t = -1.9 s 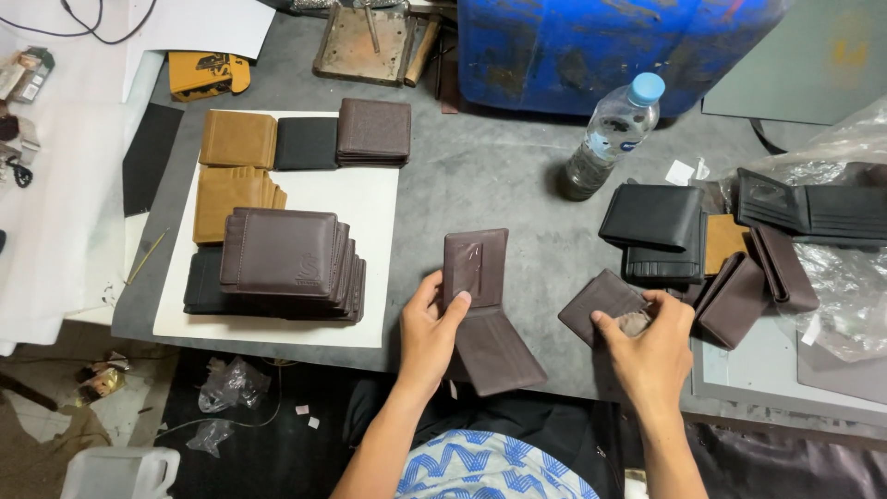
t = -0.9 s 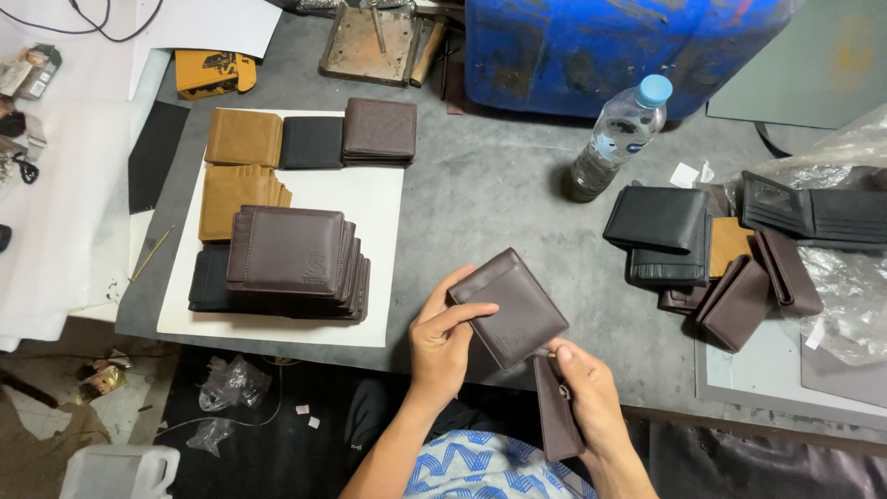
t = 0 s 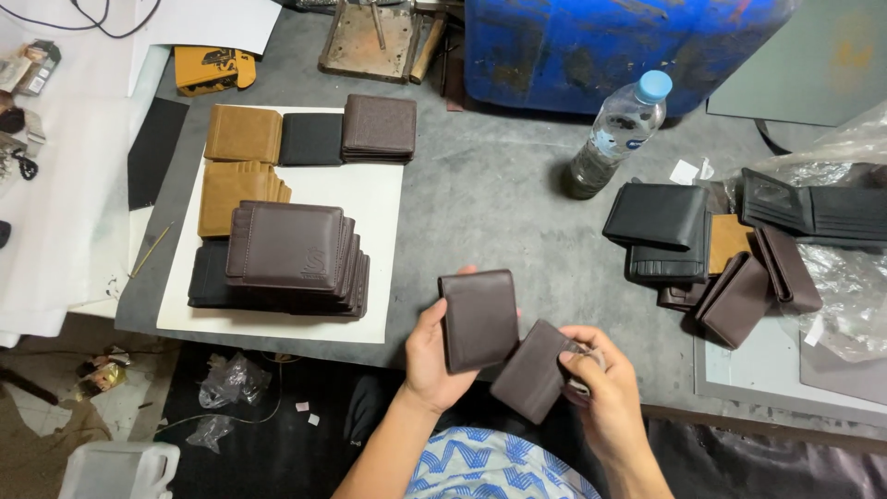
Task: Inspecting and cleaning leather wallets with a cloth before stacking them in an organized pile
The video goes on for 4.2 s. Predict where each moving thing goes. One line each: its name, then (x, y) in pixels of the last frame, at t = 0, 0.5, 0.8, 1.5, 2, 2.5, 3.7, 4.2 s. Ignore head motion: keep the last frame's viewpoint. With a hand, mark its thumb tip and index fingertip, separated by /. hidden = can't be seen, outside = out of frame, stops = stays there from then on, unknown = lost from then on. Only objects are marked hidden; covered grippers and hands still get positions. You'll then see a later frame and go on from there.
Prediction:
brown leather wallet with outer pocket: (480, 320) (504, 363) (497, 361) (493, 372) (495, 381) (493, 370) (477, 359) (478, 369)
brown leather card holder insert: (535, 371) (547, 292) (541, 285) (530, 305) (530, 315) (511, 320) (488, 317) (494, 327)
small beige cleaning cloth: (582, 371) (614, 311) (607, 299) (589, 298) (588, 299) (563, 317) (529, 351) (530, 370)
left hand: (446, 299)/(473, 271) (481, 310)/(541, 331) (478, 308)/(539, 336) (484, 309)/(542, 341) (490, 314)/(546, 351) (480, 308)/(538, 340) (449, 303)/(510, 310) (463, 307)/(523, 337)
right hand: (562, 356)/(556, 340) (580, 294)/(591, 271) (572, 288)/(583, 267) (557, 298)/(555, 283) (553, 304)/(550, 290) (534, 313)/(521, 306) (513, 329)/(491, 311) (520, 321)/(483, 322)

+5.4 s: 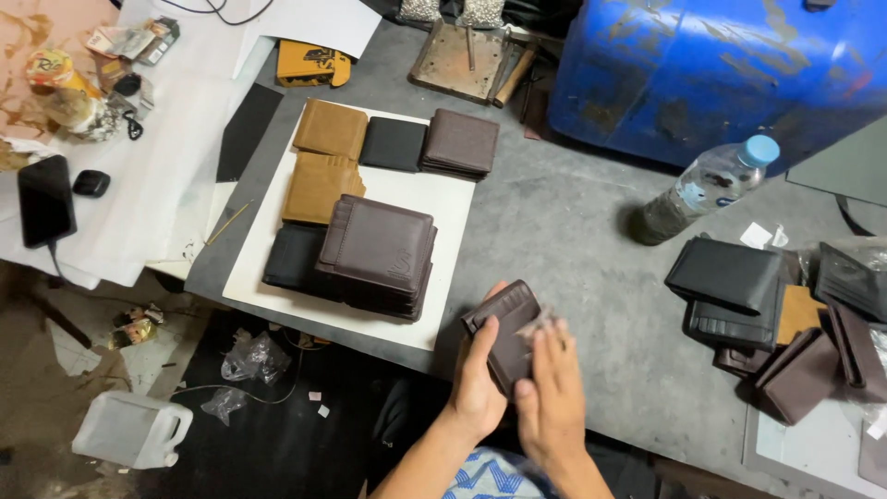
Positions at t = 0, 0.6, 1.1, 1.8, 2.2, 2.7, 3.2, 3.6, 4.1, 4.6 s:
brown leather wallet with outer pocket: (504, 340) (518, 338) (500, 375) (376, 229) stops
brown leather card holder insert: (500, 302) (496, 302) (529, 342) (413, 246) (418, 240) stops
small beige cleaning cloth: (538, 324) (536, 401) (551, 420) (454, 284) (456, 280) (470, 303) (518, 408) (580, 377) (585, 370) (599, 369)
brown textured bifold wallet: (800, 376) (800, 376) (800, 376) (800, 376) (800, 376) (800, 376) (800, 376) (800, 376) (786, 363) (846, 426)
left hand: (490, 318)/(504, 287) (502, 346)/(500, 314) (455, 365)/(460, 333) (332, 241)/(327, 220) (327, 241)/(326, 218) (296, 252)/(295, 223) (460, 376)/(473, 367) (591, 388)/(591, 372) (586, 373)/(601, 369) (604, 374)/(617, 369)
right hand: (526, 380)/(543, 336) (556, 361)/(548, 356) (542, 345)/(525, 346) (424, 215)/(438, 259) (449, 213)/(449, 266) (478, 235)/(481, 274) (537, 334)/(530, 355) (610, 378)/(589, 359) (724, 391)/(791, 373) (857, 478)/(833, 474)

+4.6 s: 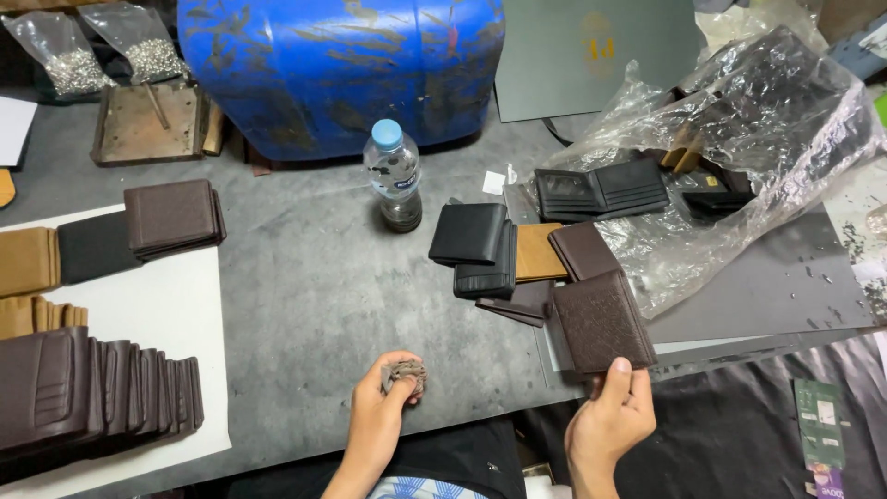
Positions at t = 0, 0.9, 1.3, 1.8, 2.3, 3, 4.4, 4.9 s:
small beige cleaning cloth: (405, 377) (399, 381) (396, 383) (241, 452) (294, 346) (281, 416) (277, 432) (246, 408)
brown textured bifold wallet: (601, 323) (362, 387) (326, 397) (300, 387) (303, 398) (281, 367) (286, 385) (326, 376)
left hand: (411, 379)/(422, 367) (319, 380)/(364, 358) (288, 394)/(341, 363) (243, 392)/(292, 340) (258, 385)/(303, 340) (225, 369)/(259, 328) (209, 384)/(276, 334) (251, 401)/(324, 341)
right hand: (623, 362)/(609, 367) (403, 389)/(379, 364) (399, 378)/(393, 380) outside/(267, 435) (287, 471)/(299, 367) (302, 473)/(289, 424) outside/(291, 432) (267, 483)/(270, 406)

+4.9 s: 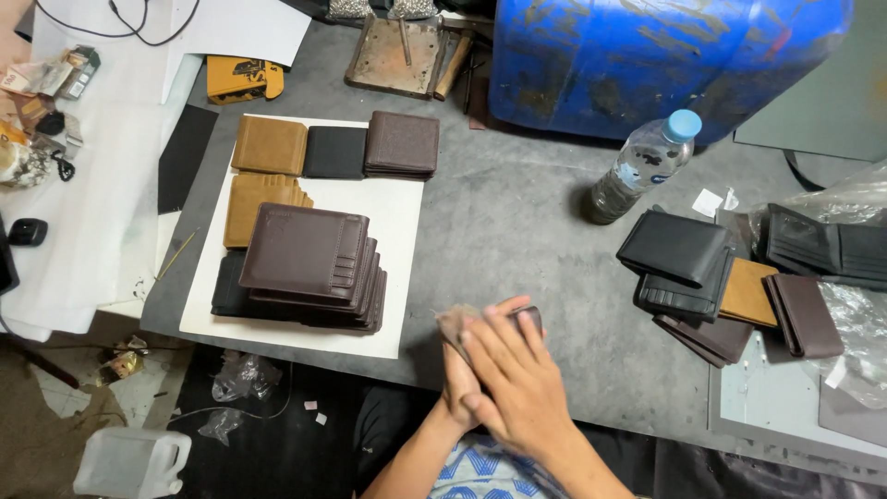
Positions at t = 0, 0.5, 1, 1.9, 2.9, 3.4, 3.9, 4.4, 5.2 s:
small beige cleaning cloth: (456, 326) (550, 341) (605, 336) (522, 323) (506, 293) (506, 266) (538, 355) (568, 351) (540, 324)
brown textured bifold wallet: (520, 324) (489, 340) (503, 359) (488, 374) (482, 356) (487, 366) (484, 354) (504, 370) (500, 384)
left hand: (456, 321)/(517, 293) (435, 299)/(490, 274) (481, 317)/(531, 344) (443, 286)/(501, 267) (447, 300)/(491, 267) (453, 297)/(493, 275) (428, 292)/(469, 266) (456, 301)/(526, 313) (486, 308)/(519, 323)
right hand: (467, 396)/(471, 332) (573, 326)/(558, 341) (584, 325)/(578, 316) (516, 357)/(525, 331) (472, 382)/(499, 308) (472, 349)/(507, 283) (527, 361)/(527, 347) (556, 342)/(549, 332) (537, 344)/(523, 323)

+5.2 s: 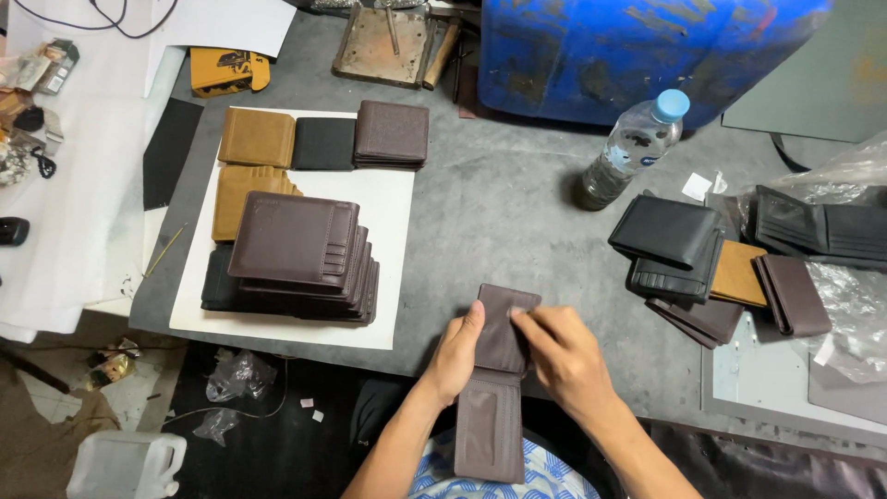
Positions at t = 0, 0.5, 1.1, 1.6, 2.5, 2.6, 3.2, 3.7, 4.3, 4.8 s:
small beige cleaning cloth: (534, 316) (534, 307) (535, 295) (549, 329) (530, 429) (546, 415) (548, 433) (542, 313) (523, 319) (502, 415)
brown textured bifold wallet: (495, 377) (495, 369) (493, 375) (470, 371) (447, 333) (455, 340) (496, 335) (496, 339) (495, 338) (464, 314)
left hand: (479, 301)/(513, 316) (473, 293)/(483, 333) (477, 302)/(459, 340) (443, 297)/(433, 330) (398, 273)/(398, 308) (408, 277)/(406, 310) (500, 332)/(483, 270) (503, 339)/(495, 287) (489, 337)/(498, 296) (463, 311)/(461, 274)
right hand: (530, 336)/(517, 316) (517, 376)/(504, 355) (547, 323)/(532, 304) (553, 336)/(547, 322) (539, 413)/(528, 429) (538, 377)/(518, 381) (526, 352)/(534, 380) (562, 315)/(555, 299) (525, 354)/(507, 318) (514, 422)/(508, 427)

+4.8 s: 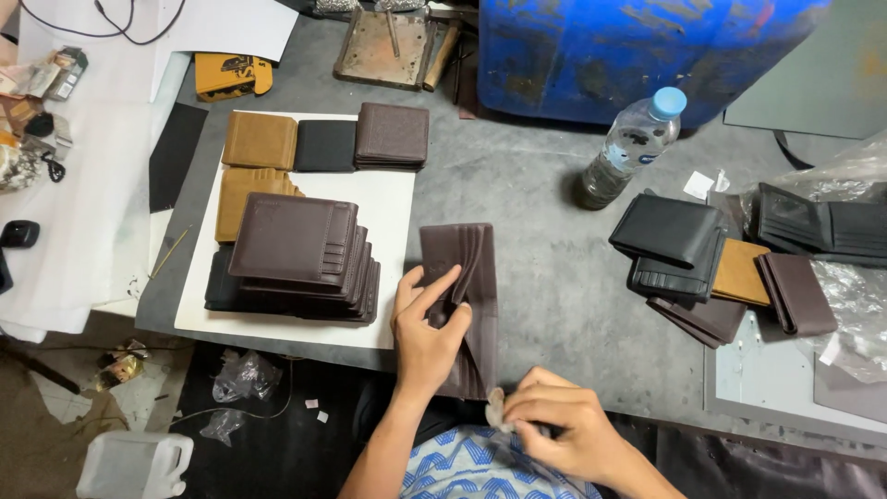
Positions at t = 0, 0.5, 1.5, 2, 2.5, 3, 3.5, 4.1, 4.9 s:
small beige cleaning cloth: (499, 409) (529, 396) (481, 306) (550, 398) (543, 364) (535, 326) (547, 302) (453, 385) (543, 351)
brown textured bifold wallet: (462, 309) (470, 314) (465, 296) (454, 288) (494, 294) (494, 311) (506, 306) (491, 323) (487, 346)
left hand: (461, 306)/(459, 269) (463, 301)/(400, 256) (438, 296)/(500, 284) (413, 271)/(479, 257) (454, 288)/(487, 279) (481, 312)/(536, 301) (497, 330)/(514, 343) (461, 344)/(484, 274) (432, 286)/(454, 278)
right hand: (511, 416)/(505, 421) (514, 355)/(497, 353) (443, 402)/(472, 324) (566, 386)/(543, 379) (520, 371)/(532, 338) (536, 376)/(540, 335) (530, 327)/(542, 283) (466, 426)/(451, 357) (556, 349)/(529, 342)

